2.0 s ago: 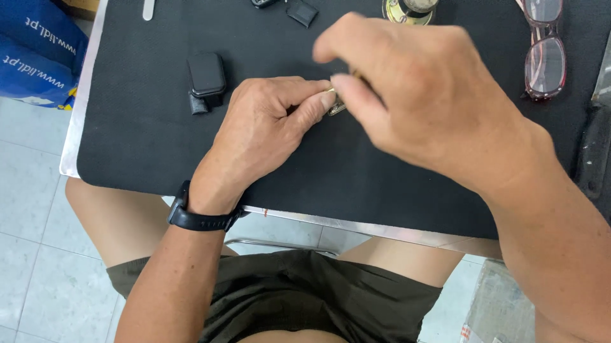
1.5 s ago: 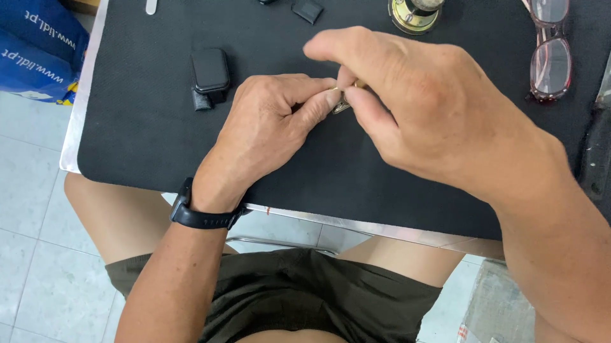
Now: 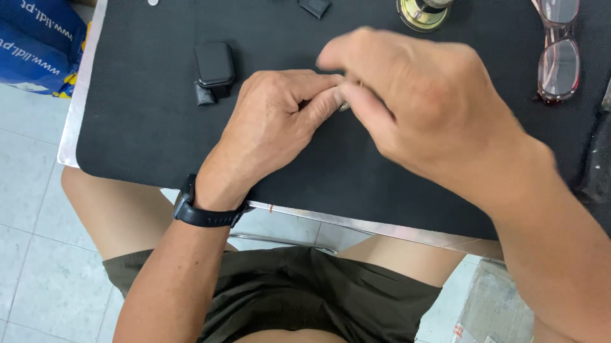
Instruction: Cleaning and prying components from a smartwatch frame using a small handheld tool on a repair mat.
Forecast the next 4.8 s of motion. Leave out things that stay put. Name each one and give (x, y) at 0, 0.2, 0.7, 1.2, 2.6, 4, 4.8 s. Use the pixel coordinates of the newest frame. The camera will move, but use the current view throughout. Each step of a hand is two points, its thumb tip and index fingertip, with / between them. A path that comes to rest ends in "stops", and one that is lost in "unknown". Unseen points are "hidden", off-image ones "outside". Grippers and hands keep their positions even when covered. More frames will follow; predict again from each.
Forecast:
silver smartwatch frame: (344, 103) (346, 103) (347, 101) (332, 74) (345, 117) (341, 135) (342, 141)
gold precision screwdriver: hidden (365, 84) (371, 81) (429, 85) (427, 68) stops
black precision screwdriver: hidden hidden hidden outside outside (445, 28) (401, 130)
left hand: (349, 92)/(359, 91) (348, 87)/(310, 121) (350, 88)/(310, 120) (305, 70)/(322, 78) (317, 132)/(309, 134) (345, 146)/(333, 117) (325, 138)/(339, 133)
right hand: (366, 82)/(333, 72) (358, 68)/(347, 61) (355, 71)/(352, 57) (425, 19)/(407, 14) outside (421, 52)/outside (364, 112)/(403, 119)

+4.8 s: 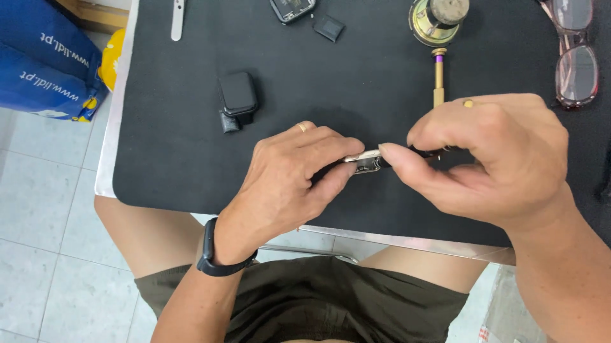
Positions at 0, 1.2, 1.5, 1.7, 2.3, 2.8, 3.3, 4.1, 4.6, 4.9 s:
silver smartwatch frame: (364, 162) (361, 156) (361, 156) (361, 156) (359, 151) (355, 147) (355, 144) (356, 138) (362, 139) (354, 134)
black precision screwdriver: (425, 152) (418, 152) (421, 155) (416, 152) (429, 147) (422, 134) (416, 131) (417, 132) (426, 111) (422, 101)
left hand: (347, 159)/(361, 154) (350, 153)/(359, 143) (349, 153)/(359, 147) (349, 154)/(359, 147) (349, 150)/(359, 141) (339, 133)/(348, 125) (335, 174)/(353, 116) (338, 150)/(355, 109) (351, 132)/(356, 102) (359, 169)/(359, 120)
right hand: (385, 133)/(425, 139) (380, 131)/(411, 143) (382, 130)/(412, 148) (380, 129)/(410, 140) (396, 126)/(417, 153) (398, 110)/(415, 130) (389, 108)/(407, 119) (386, 106)/(409, 119) (398, 86)/(422, 92) (394, 83)/(426, 85)

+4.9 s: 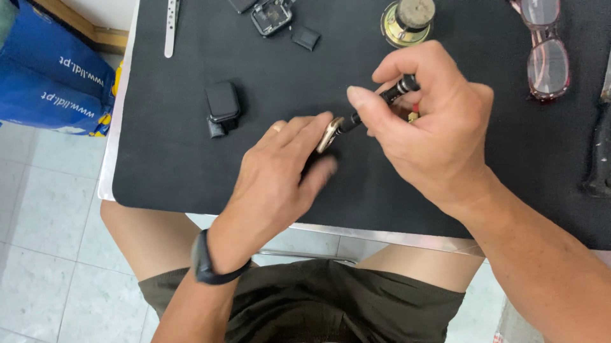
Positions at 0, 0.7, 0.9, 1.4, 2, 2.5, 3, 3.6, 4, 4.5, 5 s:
black precision screwdriver: (382, 99) (388, 129) (382, 133) (376, 132) (364, 131) hidden hidden hidden (355, 117) (354, 124) (353, 123)
left hand: (337, 167)/(333, 121) (324, 143)/(333, 122) (323, 142)/(332, 123) (325, 142)/(332, 122) (326, 142)/(333, 122) (324, 138)/(329, 144) (325, 141)/(336, 122) (325, 141)/(336, 122) (325, 142)/(333, 128) (324, 141)/(332, 132) (324, 142)/(330, 138)
right hand: (359, 84)/(385, 85) (361, 101)/(378, 118) (356, 108)/(373, 121) (353, 111)/(366, 123) (345, 108)/(352, 113) (337, 110)/(319, 116) (344, 105)/(328, 111) (353, 114)/(314, 114) (364, 108)/(330, 100) (360, 106)/(342, 117) (353, 107)/(343, 114)

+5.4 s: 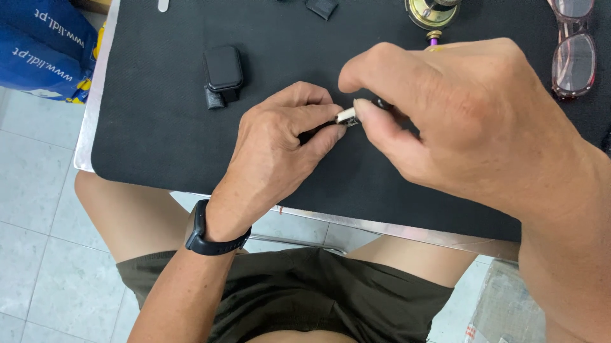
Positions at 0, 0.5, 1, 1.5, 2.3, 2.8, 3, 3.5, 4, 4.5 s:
left hand: (337, 124)/(344, 121) (338, 125)/(344, 126) (338, 123)/(343, 124) (336, 123)/(342, 125) (338, 123)/(341, 126) (338, 123)/(343, 125) (338, 123)/(341, 126) (337, 123)/(339, 130) (337, 122)/(336, 131) (336, 122)/(343, 126)
right hand: (383, 81)/(364, 90) (378, 82)/(369, 91) (380, 81)/(366, 90) (383, 81)/(369, 90) (378, 83)/(369, 93) (383, 83)/(366, 90) (383, 83)/(371, 95) (381, 81)/(370, 95) (383, 86)/(361, 93) (346, 94)/(347, 83)

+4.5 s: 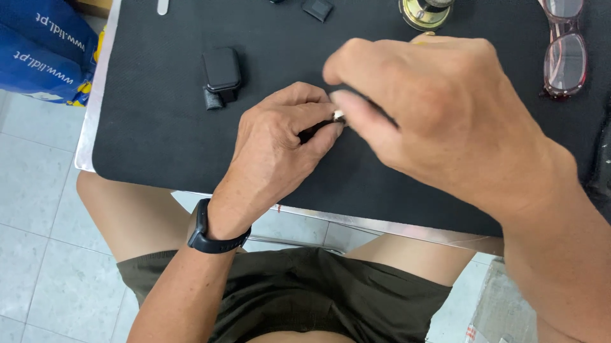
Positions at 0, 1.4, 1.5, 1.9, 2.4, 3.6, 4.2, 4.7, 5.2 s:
silver smartwatch frame: (340, 116) (357, 122) (358, 125) (355, 125) (355, 127) (353, 125) (353, 128) stops
gold precision screwdriver: (427, 40) (427, 40) (427, 40) (427, 40) (427, 40) (427, 40) (424, 96) (498, 101) (472, 113)
black precision screwdriver: hidden hidden hidden (509, 47) (498, 51) (494, 61) (485, 57) stops
left hand: (333, 121)/(340, 125) (339, 127)/(345, 122) (339, 131)/(345, 125) (338, 135)/(342, 129) (340, 136)/(343, 128) (335, 133)/(339, 129) (335, 133)/(337, 130) (334, 134)/(337, 134) (335, 133)/(336, 137)

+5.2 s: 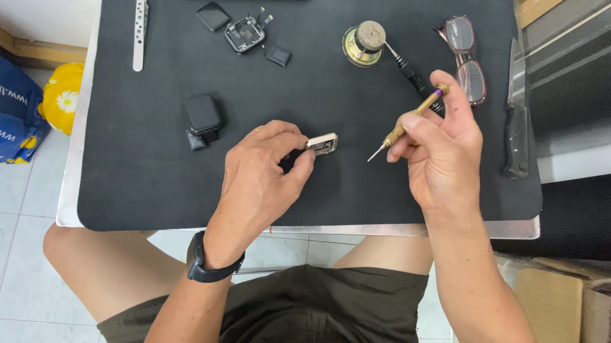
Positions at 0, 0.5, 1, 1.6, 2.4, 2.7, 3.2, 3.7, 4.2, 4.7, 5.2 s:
silver smartwatch frame: (323, 144) (322, 146) (321, 145) (321, 147) (312, 141) (311, 145) (313, 146) (315, 146) (317, 146) (309, 146) (292, 138)
gold precision screwdriver: (408, 122) (373, 147) (335, 149) (333, 150) hidden hidden (333, 136) (332, 140) (332, 144) (374, 144) (410, 145)
left hand: (305, 151)/(306, 154) (299, 149)/(306, 150) (302, 148)/(310, 145) (301, 149)/(308, 150) (297, 150)/(301, 156) (297, 150)/(301, 156) (302, 149)/(303, 151) (305, 150)/(308, 148) (303, 150)/(304, 153) (304, 155)/(310, 154) (267, 140)/(255, 159)
right hand: (406, 122)/(429, 77) (369, 136)/(379, 146) (347, 140)/(364, 161) (345, 138)/(361, 146) (320, 135)/(303, 136) (326, 133)/(294, 128) (320, 137)/(304, 121) (326, 144)/(305, 132) (323, 140)/(307, 121) (311, 143)/(308, 133) (419, 148)/(420, 151)

